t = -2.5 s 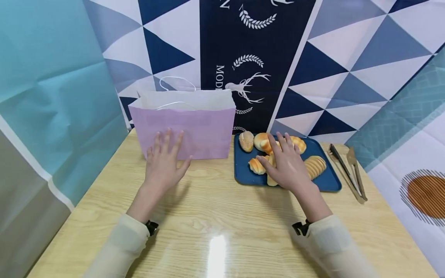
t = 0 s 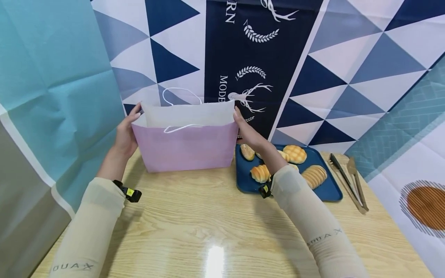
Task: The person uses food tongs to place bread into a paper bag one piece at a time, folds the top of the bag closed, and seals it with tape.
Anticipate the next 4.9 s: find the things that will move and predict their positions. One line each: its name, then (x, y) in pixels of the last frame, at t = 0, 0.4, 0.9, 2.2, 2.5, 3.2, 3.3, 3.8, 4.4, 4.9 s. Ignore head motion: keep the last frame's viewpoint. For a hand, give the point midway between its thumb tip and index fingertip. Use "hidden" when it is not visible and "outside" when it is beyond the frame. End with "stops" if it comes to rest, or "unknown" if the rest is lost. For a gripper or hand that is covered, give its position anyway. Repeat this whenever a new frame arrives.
pink paper bag: (186, 139) (187, 146) (189, 158) (189, 162) stops
metal food tongs: (350, 181) (350, 181) (350, 181) (350, 181) (350, 181) (350, 181) (350, 181) (350, 179) (349, 175) (359, 169)
left hand: (148, 107) (144, 113) (146, 120) (147, 130) (148, 136) (141, 136) stops
right hand: (243, 109) (245, 116) (250, 127) (267, 134) unknown

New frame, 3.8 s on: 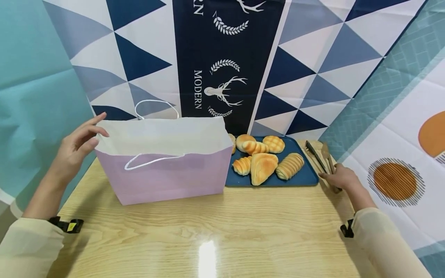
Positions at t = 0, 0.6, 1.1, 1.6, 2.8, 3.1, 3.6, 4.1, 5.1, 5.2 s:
metal food tongs: (323, 164) (323, 160) (331, 154) (325, 150) (296, 172) (294, 171) (291, 169) (288, 168) stops
right hand: (337, 170) (335, 170) (345, 161) (339, 156) (320, 177) (317, 175) (312, 171) stops

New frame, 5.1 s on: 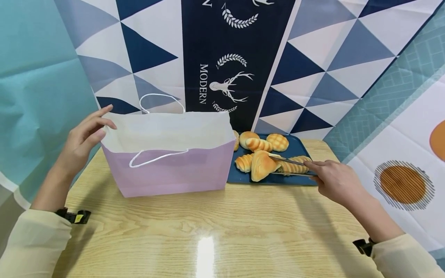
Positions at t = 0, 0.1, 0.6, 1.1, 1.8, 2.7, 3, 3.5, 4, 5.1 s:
metal food tongs: (292, 168) (292, 168) (299, 158) (301, 138) (278, 118) (240, 129) (238, 131) (239, 128) (250, 123) (291, 125)
triangular bread: (264, 165) (264, 164) (266, 153) (265, 124) (237, 99) (199, 119) (196, 122) hidden hidden hidden
right hand: (315, 171) (316, 171) (322, 163) (327, 145) (306, 126) (269, 134) (266, 136) (270, 134) (279, 131) (316, 134)

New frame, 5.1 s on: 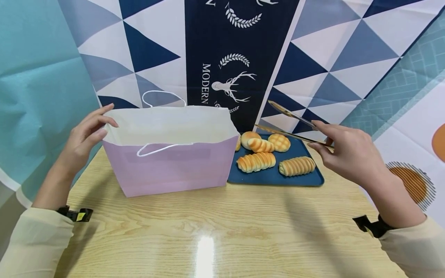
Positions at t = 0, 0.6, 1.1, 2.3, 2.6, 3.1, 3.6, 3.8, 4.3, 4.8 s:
metal food tongs: (294, 126) (292, 137) (289, 146) (272, 145) (273, 146) (271, 145) (272, 143) (273, 142) (278, 131) (278, 116)
small croissant bread: (260, 145) (260, 145) (260, 145) (260, 145) (263, 143) (261, 143) (261, 141) (261, 140) (263, 127) (263, 110)
right hand: (319, 135) (313, 144) (307, 150) (289, 150) (289, 150) (289, 150) (291, 149) (292, 147) (296, 137) (300, 125)

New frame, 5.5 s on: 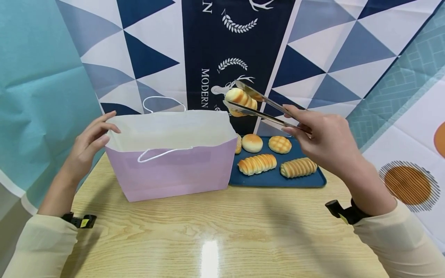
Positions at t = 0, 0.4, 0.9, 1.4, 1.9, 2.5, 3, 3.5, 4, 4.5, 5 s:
metal food tongs: (263, 107) (249, 112) (233, 114) (228, 115) (234, 115) (258, 114) (280, 123) (286, 130) (280, 150) (279, 162) (282, 165)
small croissant bread: (241, 102) (226, 107) (210, 111) (201, 125) hidden hidden hidden hidden hidden hidden hidden
right hand: (291, 120) (279, 124) (263, 124) (253, 125) (261, 124) (283, 126) (303, 133) (307, 140) (298, 155) (299, 165) (299, 166)

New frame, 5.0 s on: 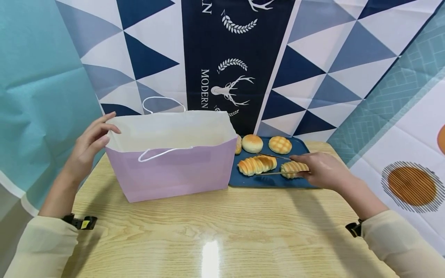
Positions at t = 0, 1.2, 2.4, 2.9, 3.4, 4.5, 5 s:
metal food tongs: (282, 165) (278, 162) (280, 150) (282, 139) (284, 124) (253, 112) (238, 118)
long ridged golden bread roll: (257, 164) (256, 163) (254, 148) (255, 135) (254, 118) (216, 105) (201, 112)
right hand: (300, 167) (295, 163) (300, 153) (303, 144) (307, 130) (282, 120) (266, 124)

